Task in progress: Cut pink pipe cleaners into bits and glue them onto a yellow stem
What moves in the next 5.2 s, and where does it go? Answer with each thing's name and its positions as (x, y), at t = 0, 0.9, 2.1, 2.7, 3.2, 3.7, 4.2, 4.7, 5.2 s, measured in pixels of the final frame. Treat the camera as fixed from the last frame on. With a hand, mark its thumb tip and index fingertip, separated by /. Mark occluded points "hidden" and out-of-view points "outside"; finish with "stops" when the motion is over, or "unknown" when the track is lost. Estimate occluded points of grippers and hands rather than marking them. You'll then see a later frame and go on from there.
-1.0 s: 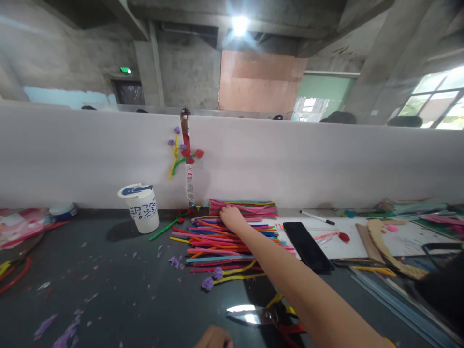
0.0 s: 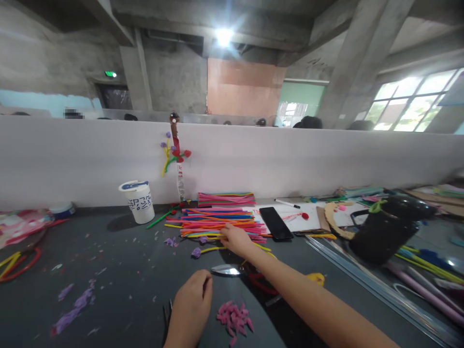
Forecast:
yellow pipe cleaner: (205, 235) (184, 241) (263, 247) (312, 293) (239, 296) (255, 319) (255, 323) (240, 303) (237, 305)
left hand: (208, 279)/(213, 286) (207, 280)/(214, 286) (235, 293)/(234, 301) (252, 319)/(248, 313) (241, 305)/(236, 303) (241, 306)/(237, 307) (240, 306)/(236, 306) (239, 306)/(239, 307) (241, 308)/(239, 312)
right hand: (221, 240)/(220, 233) (205, 239)/(205, 231) (239, 292)/(233, 294) (253, 303)/(248, 307) (244, 296)/(242, 300) (239, 298)/(243, 308) (240, 300)/(241, 309) (246, 306)/(249, 311) (245, 308)/(247, 315)

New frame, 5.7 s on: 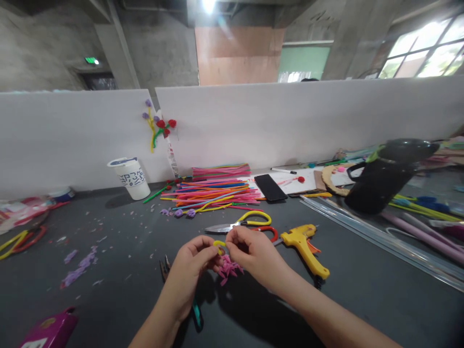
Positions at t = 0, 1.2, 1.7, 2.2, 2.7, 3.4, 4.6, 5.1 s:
yellow pipe cleaner: (220, 244) (219, 243) (217, 243) (220, 246) (223, 248) (243, 262) (220, 246) (221, 255)
left hand: (222, 247)/(222, 251) (220, 247)/(216, 250) (218, 246)/(217, 251) (221, 246)/(218, 253) (220, 249)/(217, 258) (223, 248)/(218, 257) (223, 249)/(220, 257) (222, 247)/(224, 263)
right hand: (229, 245)/(229, 251) (228, 245)/(225, 250) (222, 249)/(223, 254) (229, 250)/(226, 256) (225, 250)/(225, 256) (224, 245)/(229, 253) (224, 248)/(226, 255) (229, 256)/(227, 262)

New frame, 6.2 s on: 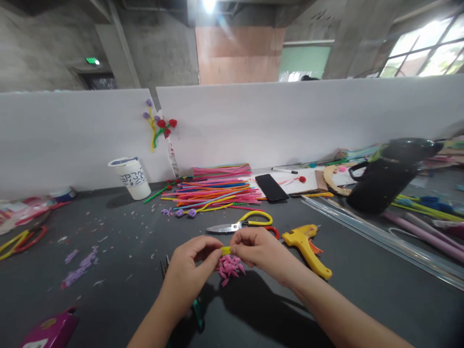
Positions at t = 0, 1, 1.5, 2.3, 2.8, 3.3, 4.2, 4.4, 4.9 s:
yellow pipe cleaner: (226, 250) (290, 259) (286, 256) (223, 248) (287, 266) (220, 245) (282, 270) (287, 260) (284, 273)
left hand: (222, 251)/(225, 253) (223, 258)/(226, 269) (220, 251)/(223, 261) (224, 249)/(219, 257) (216, 254)/(221, 263) (218, 248)/(216, 253) (216, 246)/(216, 252) (220, 253)/(223, 261) (220, 246)/(220, 251)
right hand: (231, 252)/(234, 256) (228, 252)/(227, 260) (228, 256)/(228, 264) (225, 249)/(227, 256) (229, 262)/(227, 265) (225, 252)/(227, 261) (225, 257)/(220, 264) (229, 252)/(227, 260) (225, 254)/(225, 267)

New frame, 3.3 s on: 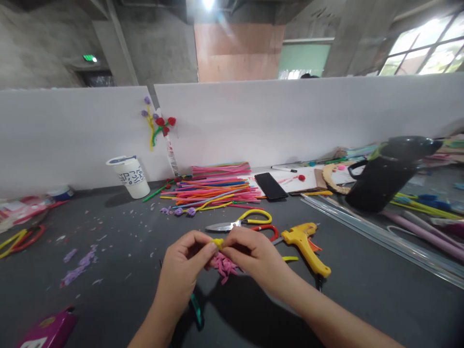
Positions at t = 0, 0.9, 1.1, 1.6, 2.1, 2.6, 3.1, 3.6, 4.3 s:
yellow pipe cleaner: (220, 244) (282, 268) (287, 259) (284, 272) (218, 247) (247, 275) (251, 280) (221, 249) (216, 237)
left hand: (218, 246)/(216, 252) (215, 244)/(216, 251) (219, 251)/(223, 259) (219, 244)/(219, 250) (220, 246)/(219, 251) (227, 246)/(230, 246) (229, 248)/(227, 253) (222, 253)/(219, 263) (221, 240)/(223, 246)
right hand: (225, 250)/(227, 260) (225, 256)/(220, 262) (228, 251)/(227, 259) (224, 253)/(225, 265) (225, 255)/(219, 252) (227, 247)/(223, 252) (232, 244)/(232, 251) (230, 255)/(221, 258) (230, 252)/(215, 244)

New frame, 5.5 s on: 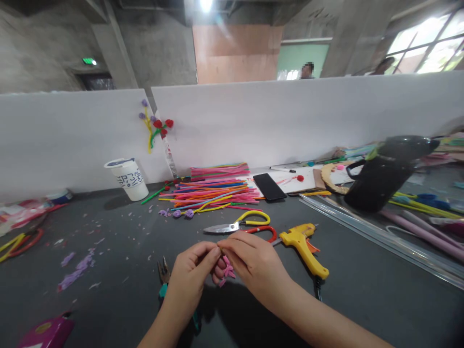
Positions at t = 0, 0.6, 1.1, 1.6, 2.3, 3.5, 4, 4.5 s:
yellow pipe cleaner: hidden (218, 248) (308, 292) (280, 254) (218, 250) (219, 258) (213, 246) (219, 260)
left hand: (224, 249)/(226, 258) (224, 248)/(226, 258) (222, 248)/(226, 261) (222, 252)/(222, 251) (219, 251)/(216, 248) (219, 259)/(216, 257) (212, 250)/(210, 251) (217, 264)/(217, 264)
right hand: (225, 249)/(215, 250) (226, 248)/(222, 254) (223, 249)/(216, 253) (225, 251)/(223, 258) (224, 248)/(221, 255) (227, 254)/(216, 255) (221, 258)/(212, 260) (223, 254)/(224, 264)

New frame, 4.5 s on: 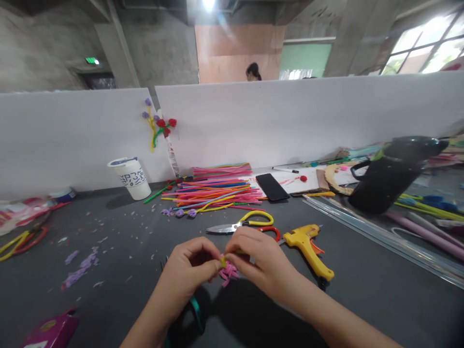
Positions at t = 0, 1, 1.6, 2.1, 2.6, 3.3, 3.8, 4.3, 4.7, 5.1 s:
yellow pipe cleaner: (223, 261) (287, 261) (220, 247) (288, 269) (222, 259) (220, 248) (246, 272) (224, 249) (224, 247) (269, 296)
left hand: (222, 264)/(222, 265) (228, 259)/(225, 260) (215, 253)/(220, 253) (218, 250)/(219, 254) (221, 261)/(223, 262) (219, 249)/(216, 249) (222, 253)/(222, 255) (226, 251)/(231, 247) (225, 251)/(226, 245) (224, 252)/(228, 250)
right hand: (228, 255)/(228, 264) (228, 252)/(229, 262) (226, 254)/(218, 259) (227, 261)/(224, 266) (224, 259)/(225, 267) (228, 260)/(220, 258) (224, 254)/(230, 264) (231, 253)/(233, 267) (231, 257)/(230, 264) (225, 251)/(231, 263)

